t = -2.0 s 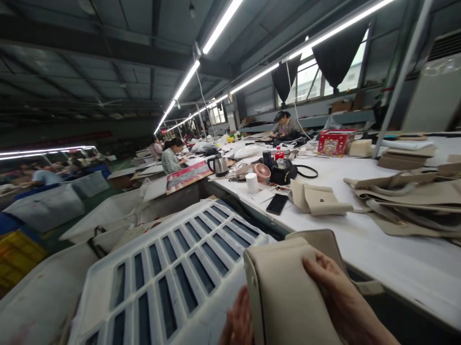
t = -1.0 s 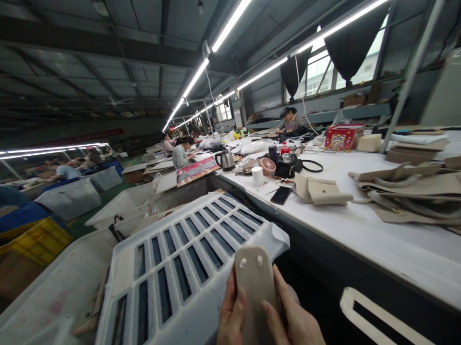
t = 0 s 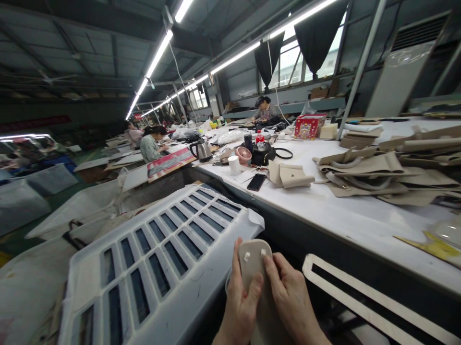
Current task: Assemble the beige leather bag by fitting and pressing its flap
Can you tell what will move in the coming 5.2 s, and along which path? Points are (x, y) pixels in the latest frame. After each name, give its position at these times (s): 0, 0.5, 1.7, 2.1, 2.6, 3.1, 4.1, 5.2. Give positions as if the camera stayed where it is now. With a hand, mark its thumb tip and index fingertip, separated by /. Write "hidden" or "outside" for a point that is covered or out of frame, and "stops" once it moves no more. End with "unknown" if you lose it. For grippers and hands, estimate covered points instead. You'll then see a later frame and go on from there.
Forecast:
beige leather bag: (259, 291) (269, 291) (267, 304) (273, 306) (276, 305) (276, 303) (276, 305) (273, 302)
left hand: (255, 273)/(237, 244) (266, 277)/(250, 243) (256, 248)/(267, 248) (249, 246)/(272, 244) (267, 254)/(271, 244) (260, 251)/(265, 247) (281, 280)/(267, 247) (262, 256)/(267, 248)
right hand: (265, 256)/(267, 276) (275, 262)/(273, 243) outside (269, 255)/(267, 257) (272, 255)/(266, 255) (288, 256)/(288, 252) (279, 264)/(281, 270) (272, 252)/(277, 259)

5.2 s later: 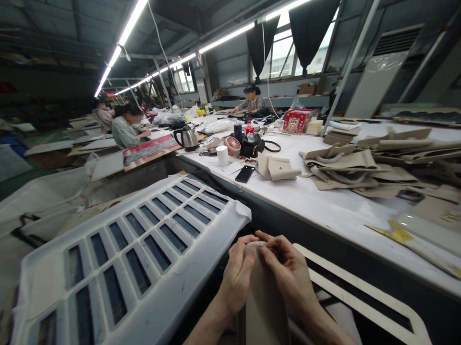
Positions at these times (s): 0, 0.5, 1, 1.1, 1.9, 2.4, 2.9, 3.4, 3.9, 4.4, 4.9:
beige leather bag: (262, 297) (262, 299) (250, 308) (249, 307) (240, 295) (238, 292) (235, 306) (234, 310) (235, 312) (238, 309) (244, 310)
left hand: (252, 250)/(256, 242) (247, 249)/(249, 245) (206, 253)/(207, 248) (198, 261)/(194, 250) (231, 281)/(233, 272) (223, 256)/(222, 240) (216, 251)/(233, 248) (232, 256)/(242, 249) (239, 252)/(246, 250) (244, 250)/(251, 250) (243, 244)/(252, 245)
right hand: (262, 247)/(267, 252) (264, 266)/(263, 258) unknown

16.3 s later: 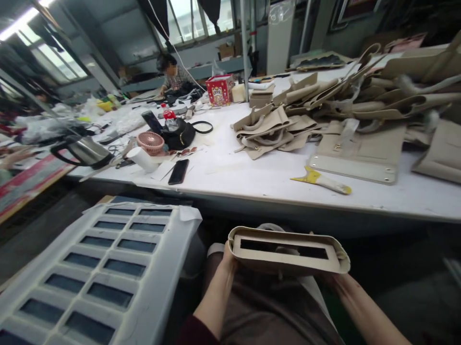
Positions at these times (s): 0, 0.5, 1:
beige leather bag: (287, 259) (274, 255) (273, 254)
cream slotted oval frame: (285, 252) (274, 251) (274, 249)
left hand: (243, 231)/(241, 245) (239, 237)/(227, 250) (232, 238)/(227, 254)

